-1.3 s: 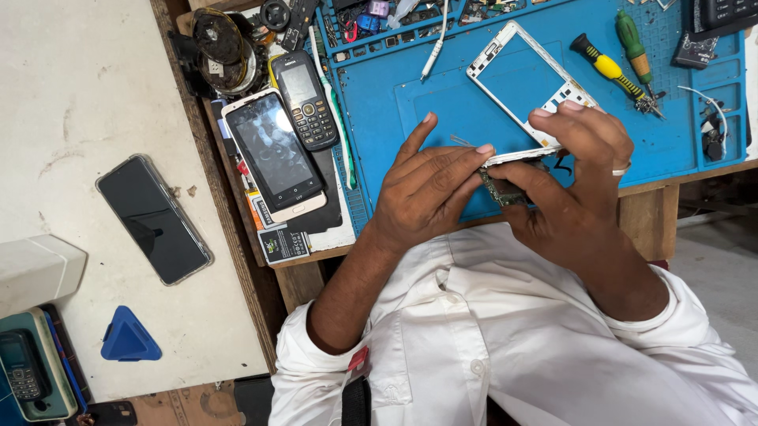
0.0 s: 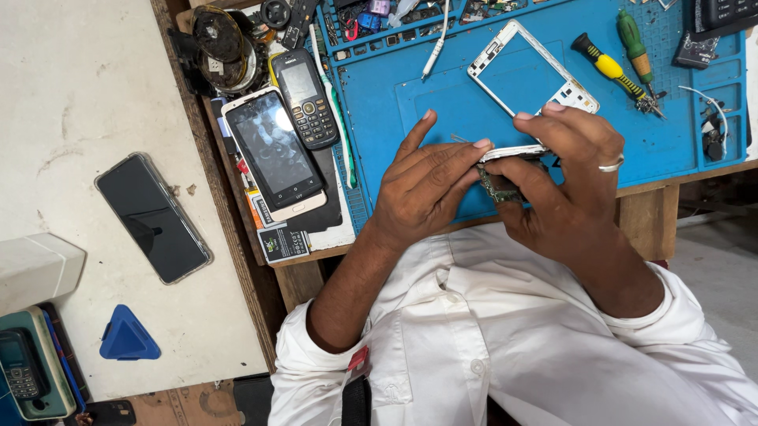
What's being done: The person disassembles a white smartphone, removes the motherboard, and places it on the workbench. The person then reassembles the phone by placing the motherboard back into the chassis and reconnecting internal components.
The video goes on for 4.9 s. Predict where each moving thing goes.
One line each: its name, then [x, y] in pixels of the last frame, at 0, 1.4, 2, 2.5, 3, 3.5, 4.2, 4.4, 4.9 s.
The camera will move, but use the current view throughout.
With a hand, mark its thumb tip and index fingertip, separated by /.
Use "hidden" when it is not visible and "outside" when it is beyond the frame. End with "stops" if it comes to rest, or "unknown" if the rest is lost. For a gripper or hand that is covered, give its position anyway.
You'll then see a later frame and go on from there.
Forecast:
white phone chassis with battery: [512, 154] [508, 142] [488, 134] [462, 124] [463, 122] [461, 124] stops
green phone motherboard: [502, 186] [499, 176] [532, 161] [528, 133] [512, 140] [510, 141] [510, 142] [505, 145] [526, 152]
left hand: [484, 177]/[485, 147] [479, 171]/[475, 132] [469, 153]/[455, 118] [443, 139]/[461, 131] [465, 152]/[466, 142] [461, 150]/[460, 142] stops
right hand: [499, 173]/[496, 163] [487, 166]/[489, 153] [500, 169]/[522, 151] [508, 136]/[503, 120] [491, 146]/[486, 124] [489, 149]/[484, 124] [489, 154]/[483, 126] [486, 152]/[478, 126] [497, 159]/[491, 121]

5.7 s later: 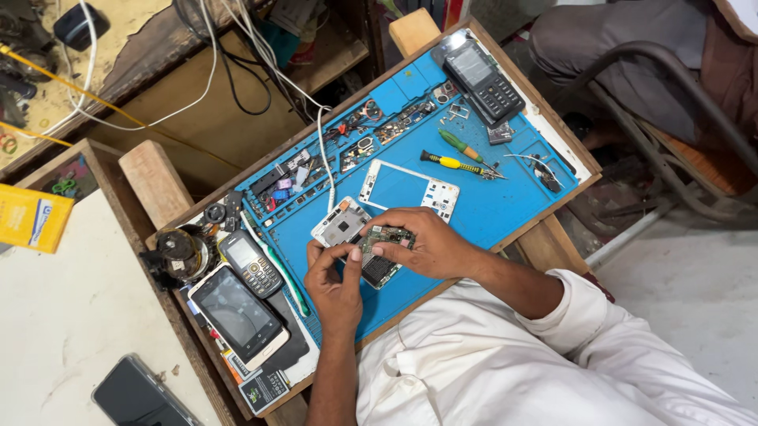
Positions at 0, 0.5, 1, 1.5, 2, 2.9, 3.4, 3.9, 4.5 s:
white phone chassis with battery: [354, 239] [354, 241] [357, 242] [358, 241] [358, 235] [360, 233] [360, 238] [343, 248] [300, 266]
green phone motherboard: [387, 240] [386, 239] [387, 236] [389, 232] [396, 222] [396, 227] [454, 179] [433, 188] [433, 188]
left hand: [359, 252]/[358, 247] [355, 253]/[356, 247] [357, 252]/[358, 250] [358, 252]/[359, 249] [360, 246]/[360, 243] [361, 244]/[362, 245] [363, 245]/[336, 224] [332, 251]/[314, 226] [277, 266]/[298, 242]
right hand: [366, 251]/[355, 231] [365, 250]/[352, 228] [364, 248]/[351, 225] [368, 246]/[356, 222] [380, 233]/[367, 208] [369, 233]/[357, 206] [437, 187]/[433, 160] [473, 164]/[476, 143] [464, 177]/[466, 160]

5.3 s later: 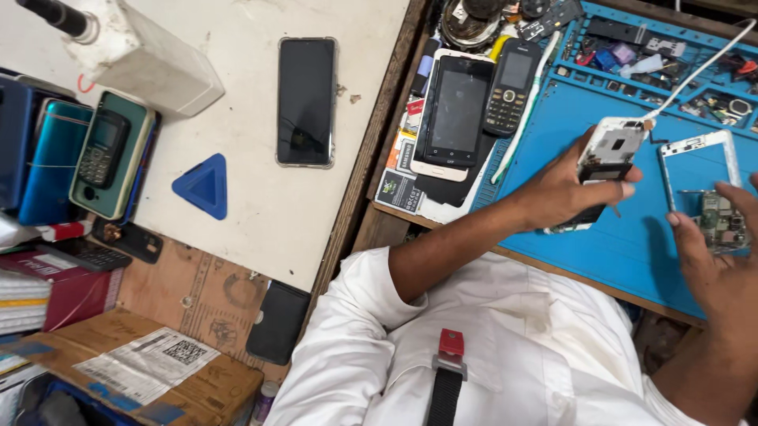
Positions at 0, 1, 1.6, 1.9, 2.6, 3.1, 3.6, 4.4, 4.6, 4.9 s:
white phone chassis with battery: [602, 169] [621, 164] [621, 175] [583, 236] [589, 225] [592, 226] [587, 232] [708, 182] [726, 196] [718, 160]
white-and-gold smartphone: [454, 115] [475, 124] [485, 150] [463, 169] [457, 157] [462, 156] [501, 100] stops
small black keypad phone: [510, 88] [504, 109] [523, 80] [534, 64] hidden hidden [529, 116] [637, 48] stops
left hand: [626, 191]/[635, 135] [640, 187]/[637, 151] [647, 192]/[637, 143] [644, 198]/[661, 154] [639, 195]/[636, 187] [627, 192]/[624, 200] [641, 196]/[637, 185] [708, 239]/[757, 170] [722, 254]/outside [732, 197]/outside
right hand: [679, 223]/[721, 203] [505, 139]/[445, 77] [533, 150]/[456, 94] [487, 157]/[429, 131] [491, 170]/[432, 121] [473, 182]/[415, 132] [498, 154]/[468, 83] outside outside outside

